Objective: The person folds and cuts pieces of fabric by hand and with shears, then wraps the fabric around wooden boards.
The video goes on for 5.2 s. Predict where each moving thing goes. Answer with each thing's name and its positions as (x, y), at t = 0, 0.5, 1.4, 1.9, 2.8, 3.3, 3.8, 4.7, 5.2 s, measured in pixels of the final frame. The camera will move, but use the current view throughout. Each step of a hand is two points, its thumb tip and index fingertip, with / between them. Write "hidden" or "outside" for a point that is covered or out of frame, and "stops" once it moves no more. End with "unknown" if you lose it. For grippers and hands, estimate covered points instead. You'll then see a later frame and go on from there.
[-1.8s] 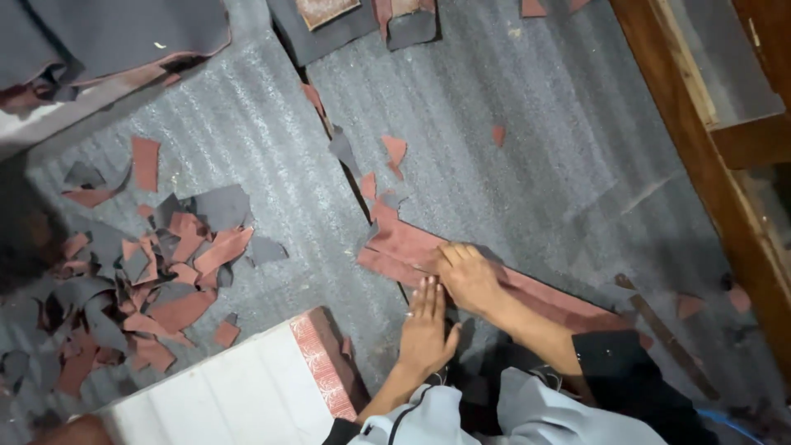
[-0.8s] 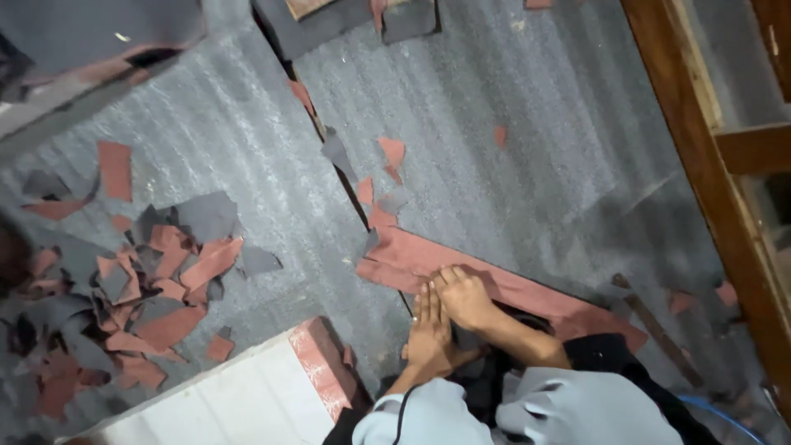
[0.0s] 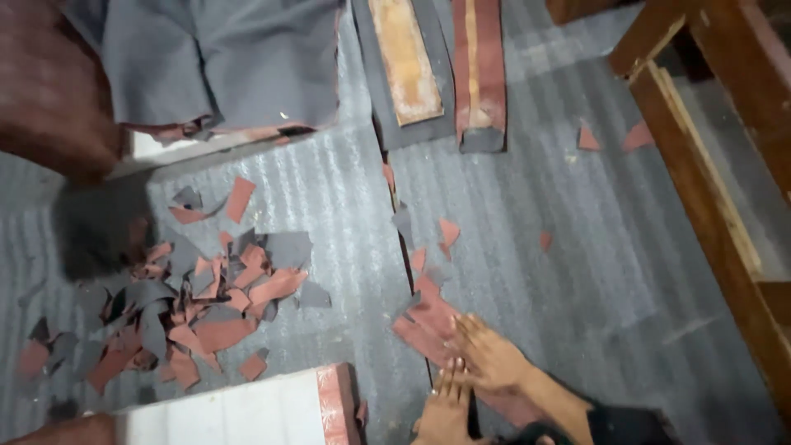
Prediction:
long board wrapped in red fabric: (497, 389) (500, 404) (556, 332) (658, 287) (572, 322) (545, 302) (531, 292) (550, 307) (535, 400)
left hand: (492, 437)/(462, 366) (462, 405)/(460, 375) (450, 353)/(444, 324) (419, 307)/(461, 294) (477, 315)/(517, 304) unknown
right hand: (458, 369)/(454, 322) (469, 396)/(469, 346) (578, 335)/(580, 321) (668, 296)/(666, 283) (479, 418)/(485, 347) (525, 297)/(525, 258) (533, 273)/(538, 256) (558, 326)/(554, 324) (517, 362)/(503, 350)

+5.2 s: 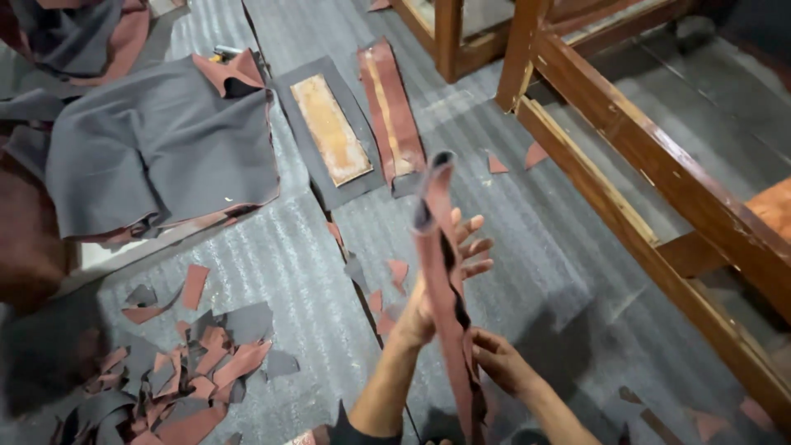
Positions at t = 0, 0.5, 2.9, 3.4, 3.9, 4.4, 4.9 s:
long board wrapped in red fabric: (454, 321) (513, 341) (400, 300) (399, 303) (422, 314) (435, 309) (439, 317)
large black-handled shears: hidden hidden hidden hidden (609, 388) (468, 344) (451, 343)
left hand: (437, 290)/(458, 218) (525, 315)/(488, 267) (366, 306)/(354, 244) (349, 320)/(367, 246) (366, 341)/(372, 267) (425, 356)/(414, 327) (450, 373)/(457, 341)
right hand: (473, 346)/(462, 341) (529, 331)/(497, 310) unknown

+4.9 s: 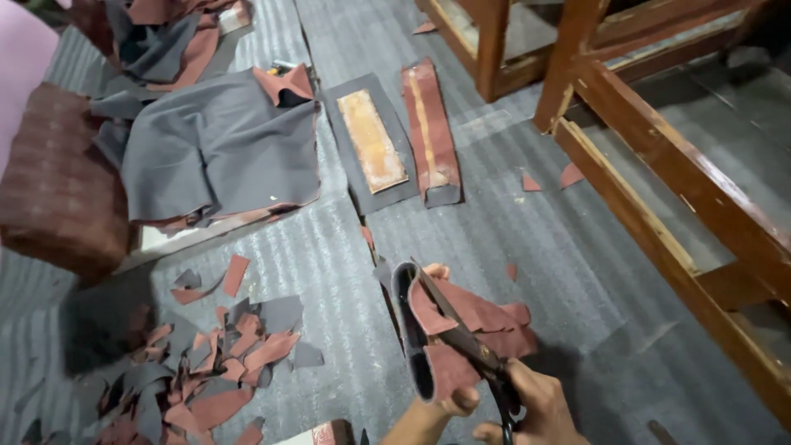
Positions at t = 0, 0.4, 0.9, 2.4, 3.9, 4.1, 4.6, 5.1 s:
long board wrapped in red fabric: (470, 331) (481, 331) (491, 341) (504, 350) (491, 381) (499, 380) stops
large black-handled shears: (482, 355) (490, 351) (495, 349) (506, 339) (556, 324) (546, 319) (518, 327) (512, 331)
left hand: (478, 389)/(487, 358) (486, 403)/(451, 287) (516, 410)/(444, 288) (543, 427)/(470, 288) (419, 359)/(486, 301) (425, 368)/(489, 314) (437, 365)/(492, 324) (453, 359)/(522, 304)
right hand: (474, 430)/(488, 363) (481, 416)/(493, 355) (496, 421)/(510, 368) (494, 422)/(519, 371) (565, 368)/(614, 316) (566, 359)/(609, 305) (525, 374)/(566, 330) (514, 386)/(564, 356)

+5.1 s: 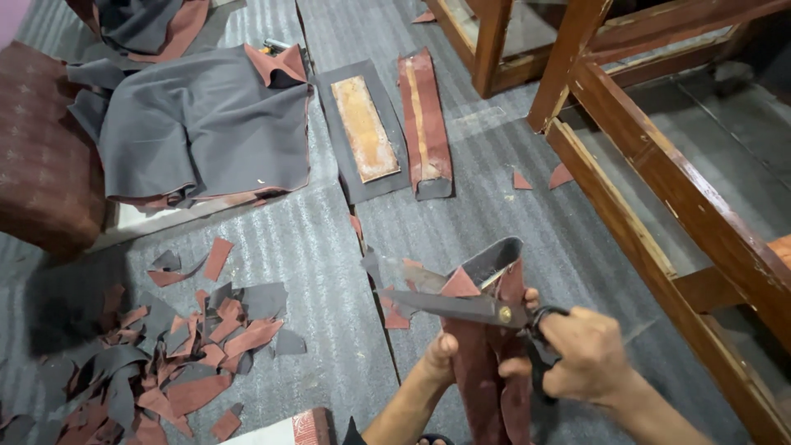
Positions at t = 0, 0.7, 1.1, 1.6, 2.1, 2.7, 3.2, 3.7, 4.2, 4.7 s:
long board wrapped in red fabric: (492, 365) (473, 359) (467, 351) (478, 366) (488, 370) (488, 367) (484, 365) (479, 360) (477, 359) (475, 352)
large black-handled shears: (504, 315) (570, 312) (591, 398) (596, 377) stops
left hand: (447, 339)/(514, 291) (391, 288)/(468, 258) (386, 277)/(456, 246) (416, 304)/(455, 268) (436, 290)/(450, 275) (408, 283)/(444, 279) (446, 292)/(454, 269) (439, 289)/(444, 266) (454, 304)/(468, 269) (417, 275)/(480, 254)
right hand: (502, 369)/(550, 343) (546, 363)/(552, 365) (585, 427)/(602, 403) (448, 287)/(431, 268) (457, 273)/(445, 263) (456, 266)/(448, 256) (470, 281)/(456, 269) (467, 305)/(458, 284) (460, 295)/(457, 284) (464, 303)/(451, 285)

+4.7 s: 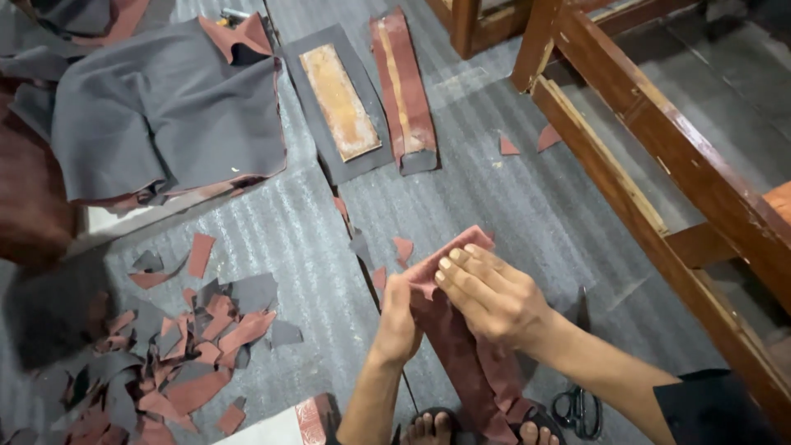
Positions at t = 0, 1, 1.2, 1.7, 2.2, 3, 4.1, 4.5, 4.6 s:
long board wrapped in red fabric: (473, 342) (482, 344) (484, 343) (480, 326) (468, 308) (485, 326) (489, 336) stops
large black-handled shears: (580, 383) (580, 383) (580, 383) (580, 383) (580, 383) (569, 323) (533, 313) stops
left hand: (405, 269)/(472, 238) (410, 312)/(448, 226) (398, 264)/(456, 216) (430, 278)/(488, 242) (472, 251)/(448, 208) (484, 312)/(480, 259) (482, 339)/(497, 284) (484, 337)/(498, 287) (489, 337)/(500, 289)
right hand: (459, 290)/(444, 272) (450, 287)/(452, 256) (443, 304)/(452, 266) (557, 312)/(552, 296) (555, 417)/(581, 399) (511, 383)/(541, 308) (487, 376)/(510, 300) stops

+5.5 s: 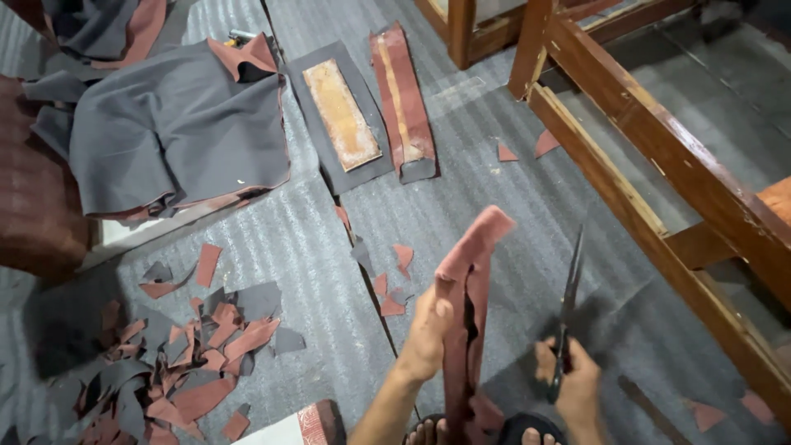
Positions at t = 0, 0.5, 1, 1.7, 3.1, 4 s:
long board wrapped in red fabric: (467, 328) (472, 325) (467, 333) (470, 295) (426, 269) (434, 277)
large black-handled shears: (566, 315) hidden hidden (582, 353) (582, 353) hidden
left hand: (441, 304)/(465, 254) (456, 249)/(460, 229) (459, 274)/(457, 250) (500, 350)/(457, 276) (428, 296)/(428, 271) (452, 300)/(442, 254)

